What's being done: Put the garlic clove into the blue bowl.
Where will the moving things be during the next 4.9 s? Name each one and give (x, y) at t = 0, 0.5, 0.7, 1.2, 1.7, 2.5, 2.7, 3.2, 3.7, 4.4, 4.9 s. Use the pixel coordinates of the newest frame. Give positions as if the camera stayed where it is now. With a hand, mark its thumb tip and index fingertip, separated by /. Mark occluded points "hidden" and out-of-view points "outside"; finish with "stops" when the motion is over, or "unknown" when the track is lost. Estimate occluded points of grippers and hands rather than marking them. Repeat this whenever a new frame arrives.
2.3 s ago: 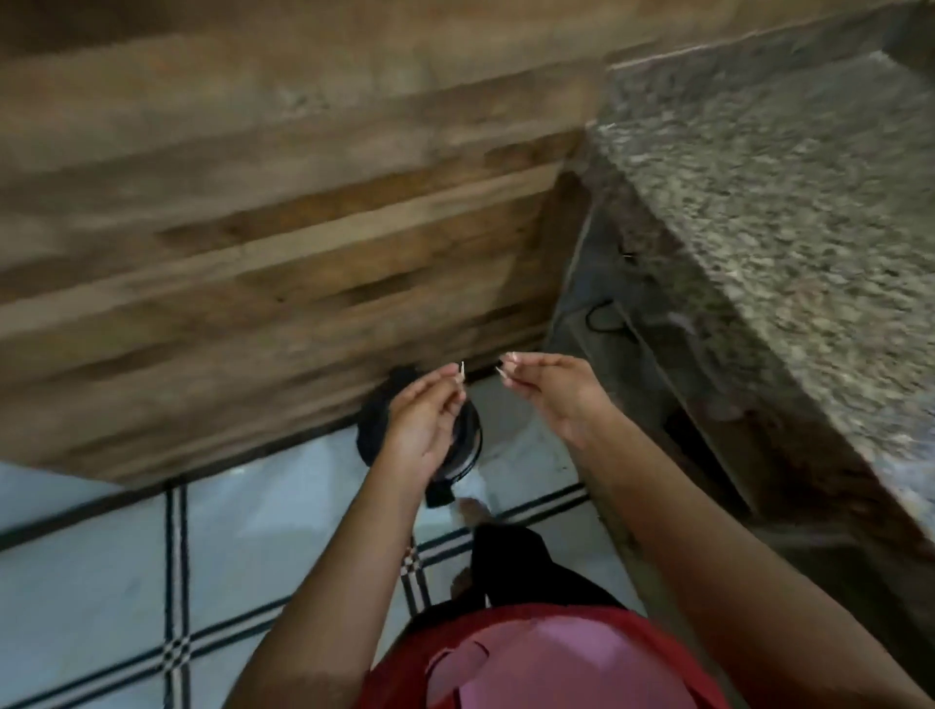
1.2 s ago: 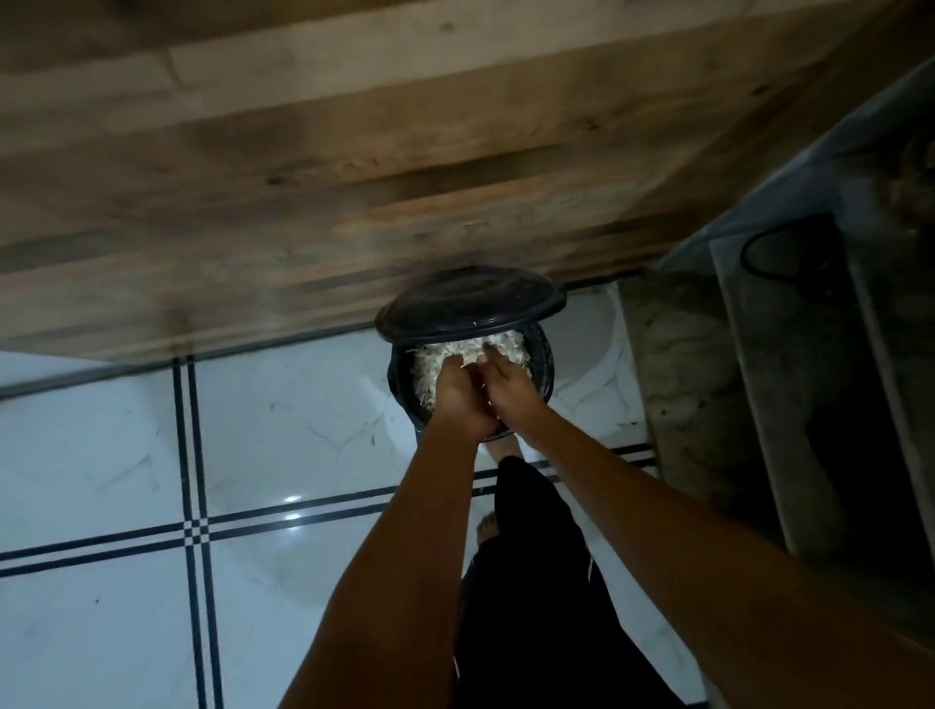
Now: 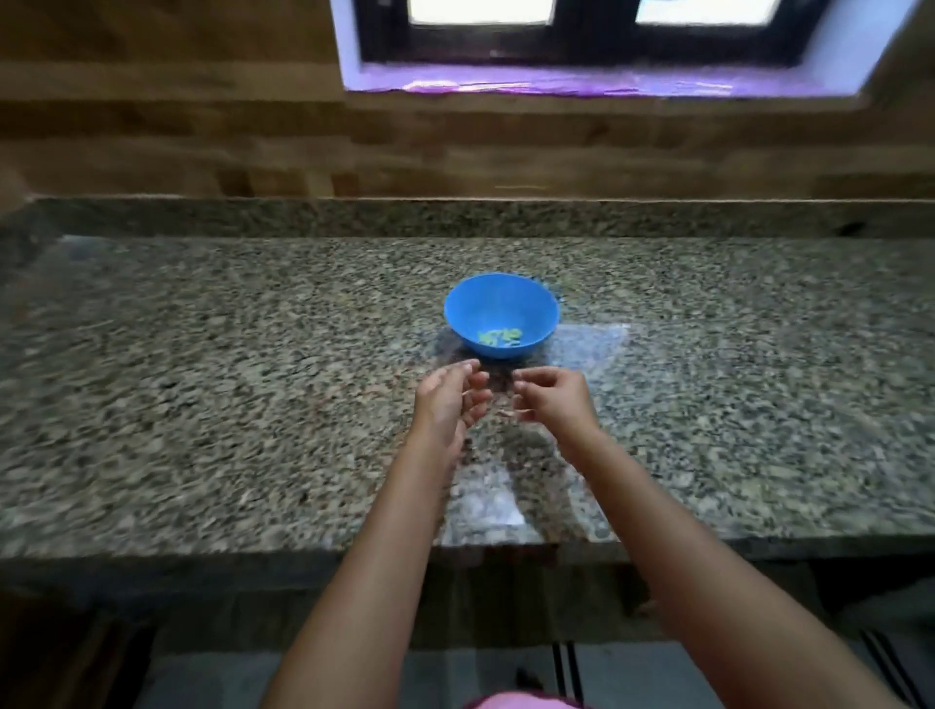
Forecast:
small garlic clove: hidden hidden hidden hidden (527, 386) (546, 400) (549, 411) (558, 409) (541, 397) (544, 405) (535, 391)
left hand: (469, 366)/(478, 365) (494, 366)/(507, 365) (495, 364)/(503, 362) (502, 405)/(501, 402) (519, 393)/(525, 395) (534, 418)/(521, 401) (537, 430)/(521, 404) (532, 413)/(524, 396) (534, 390)/(538, 400) (539, 404)/(543, 406) (533, 386)/(534, 392)
right hand: (516, 386)/(511, 383) (555, 387)/(557, 390) (542, 350)/(544, 354) (538, 342)/(536, 352) (533, 388)/(537, 399) (551, 400)/(541, 398) (559, 399)/(555, 402) (562, 407)/(552, 406) (544, 395)/(562, 379) (553, 404)/(562, 383) (539, 391)/(532, 386)

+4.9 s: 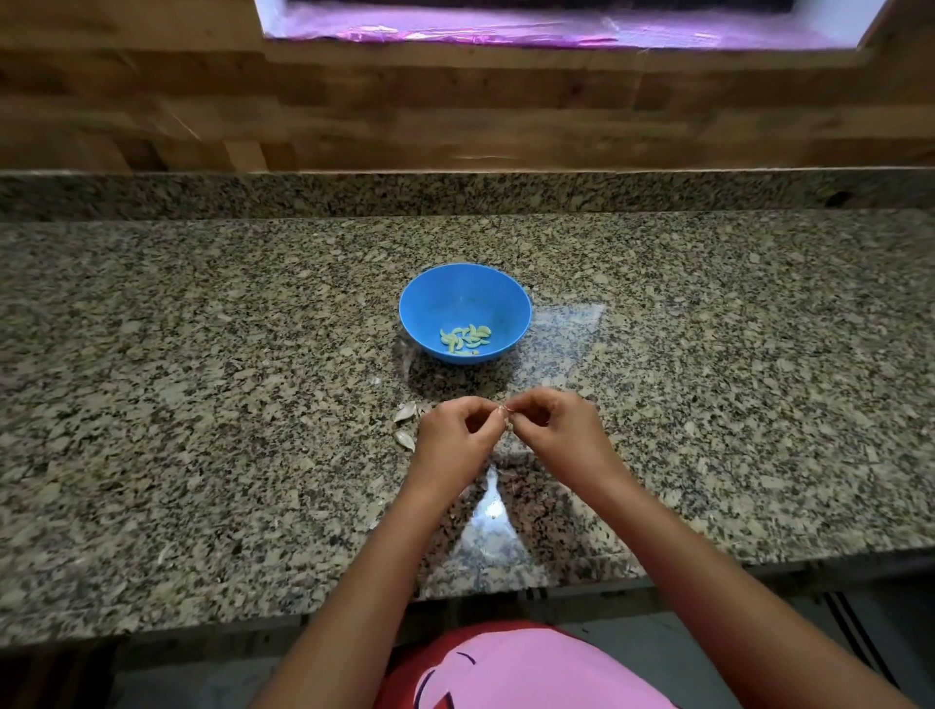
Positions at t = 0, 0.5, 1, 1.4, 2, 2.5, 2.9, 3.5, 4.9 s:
small garlic clove: (505, 411) (505, 407) (516, 412) (505, 414) (505, 410) (506, 408) (503, 409) (479, 404) (498, 389)
left hand: (502, 406)/(504, 410) (500, 409)/(510, 416) (492, 430)/(486, 420) (499, 417)/(501, 424) (509, 412)/(503, 417) (510, 410)/(502, 413) (505, 413)/(505, 405) (470, 404)/(474, 394) (488, 384)/(497, 381)
right hand: (510, 411)/(502, 405) (506, 415)/(496, 397) (519, 412)/(517, 403) (507, 414)/(506, 406) (504, 410)/(524, 397) (509, 409)/(541, 393) (506, 405)/(536, 393) (494, 405)/(493, 423) (505, 423)/(510, 427)

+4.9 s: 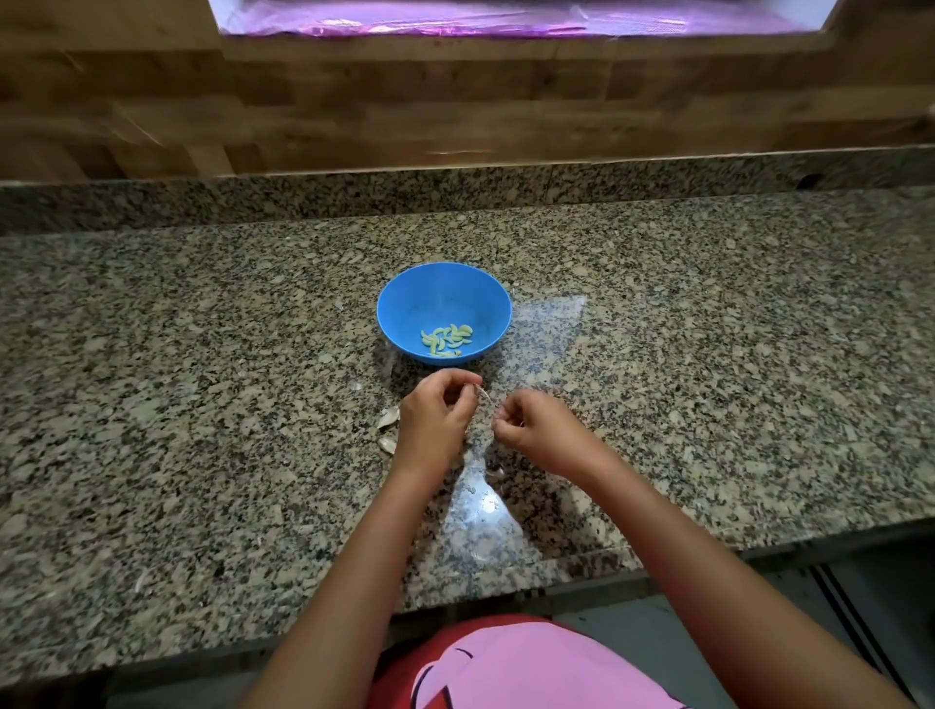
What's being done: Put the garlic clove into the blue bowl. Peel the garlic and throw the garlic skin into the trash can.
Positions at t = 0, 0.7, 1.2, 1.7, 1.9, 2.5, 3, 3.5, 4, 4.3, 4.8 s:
small garlic clove: (481, 390) (497, 401) hidden hidden hidden hidden hidden hidden hidden hidden hidden
garlic skin piece: hidden hidden hidden hidden hidden hidden hidden (324, 523) outside outside outside
thin garlic skin strip: hidden hidden (552, 391) (502, 412) (491, 415) (487, 432) (469, 449) (379, 501) outside outside outside
left hand: (470, 385)/(480, 382) (498, 404)/(491, 400) (515, 385)/(508, 388) (489, 458)/(459, 438) (499, 518)/(448, 424) (465, 474)/(460, 443) (418, 497)/(425, 484) (326, 536)/(320, 523) outside outside outside
right hand: (490, 424)/(495, 427) (505, 396)/(502, 403) (554, 389)/(549, 396) (505, 411)/(499, 412) (496, 414)/(489, 417) (494, 427)/(481, 427) (477, 449)/(463, 450) (385, 502)/(367, 503) outside outside outside

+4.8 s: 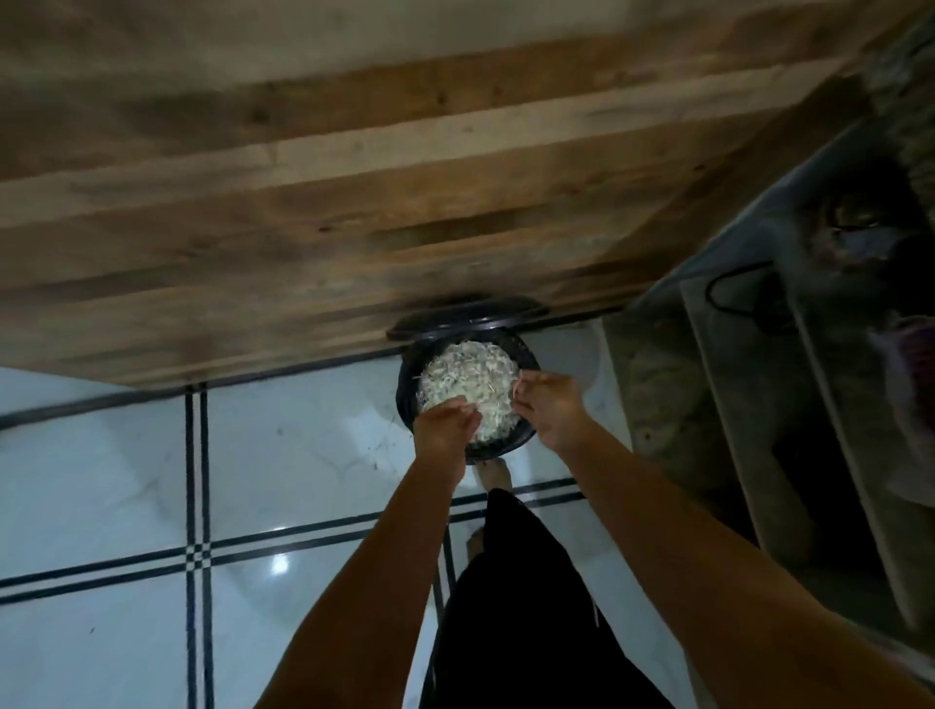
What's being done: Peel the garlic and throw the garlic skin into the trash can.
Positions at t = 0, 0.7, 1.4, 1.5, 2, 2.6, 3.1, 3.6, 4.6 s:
left hand: (468, 414)/(469, 402) (467, 344)/(495, 346) outside unknown
right hand: (521, 394)/(519, 393) (509, 373)/(499, 376) outside unknown

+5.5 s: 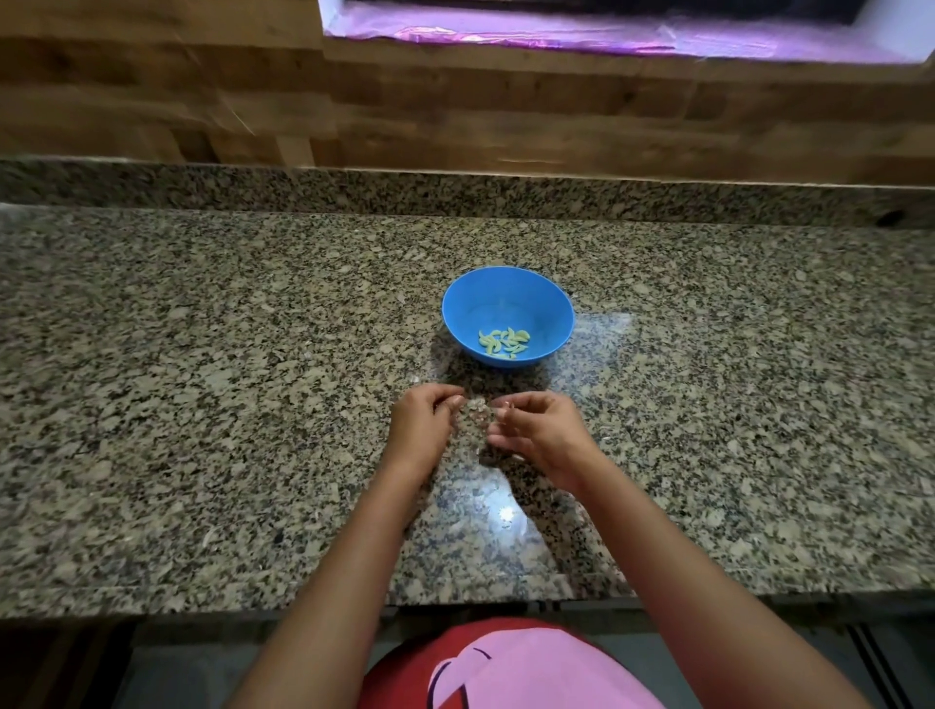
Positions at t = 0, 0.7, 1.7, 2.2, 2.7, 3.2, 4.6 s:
pale garlic clove: (501, 409) (524, 435) stops
left hand: (455, 395)/(457, 390) (516, 468)/(500, 457) (527, 444)/(526, 427) (512, 425)/(517, 434) (513, 420)/(515, 431) (517, 435)/(524, 443) (527, 431)/(526, 426)
right hand: (497, 413)/(492, 408) (530, 425)/(526, 423) (534, 431)/(536, 427) (538, 435)/(531, 411) (543, 425)/(532, 422) (558, 446)/(549, 449) (525, 438)/(522, 438)

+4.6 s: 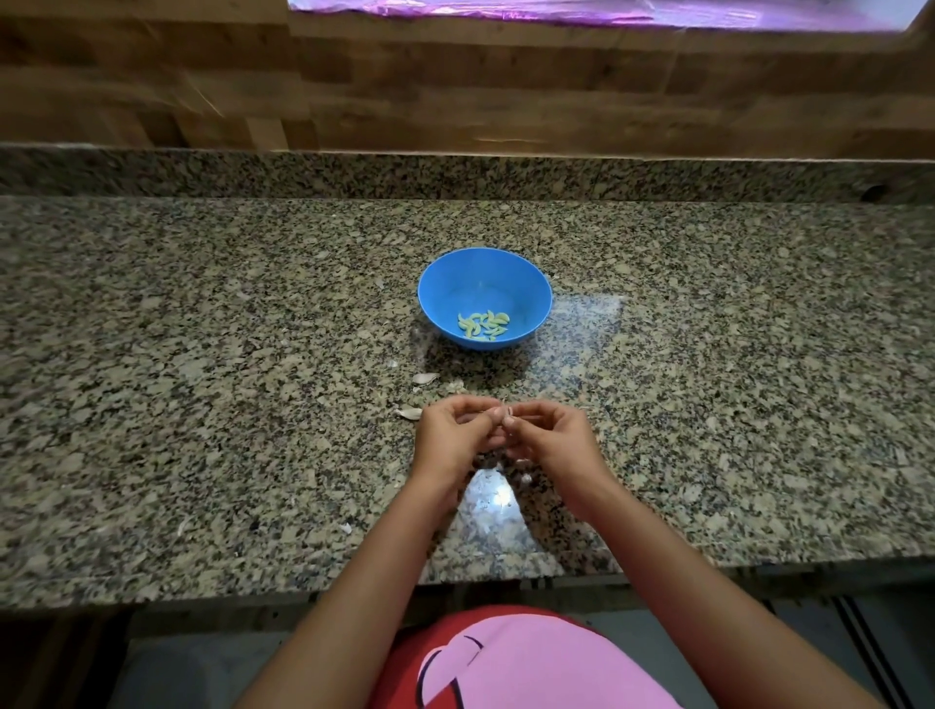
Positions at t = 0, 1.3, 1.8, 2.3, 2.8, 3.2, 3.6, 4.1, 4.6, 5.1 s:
pale garlic clove: (505, 414) (507, 414) (516, 410) (521, 398) (524, 400) (511, 408) (523, 403) (527, 405) (529, 410) (534, 415)
left hand: (503, 413)/(503, 408) (504, 406)/(507, 415) (510, 401)/(507, 408) (511, 392)/(507, 402) (509, 394)/(506, 402) (500, 399)/(495, 403) (517, 409)/(513, 397) (521, 405)/(521, 405) (523, 408)/(527, 411) (532, 415)/(537, 423)
right hand: (502, 419)/(499, 419) (515, 425)/(520, 422) (523, 413)/(524, 417) (529, 397)/(526, 400) (528, 397)/(522, 396) (520, 413)/(518, 418) (536, 401)/(536, 400) (536, 403)/(529, 404) (540, 406)/(536, 414) (544, 410)/(538, 417)

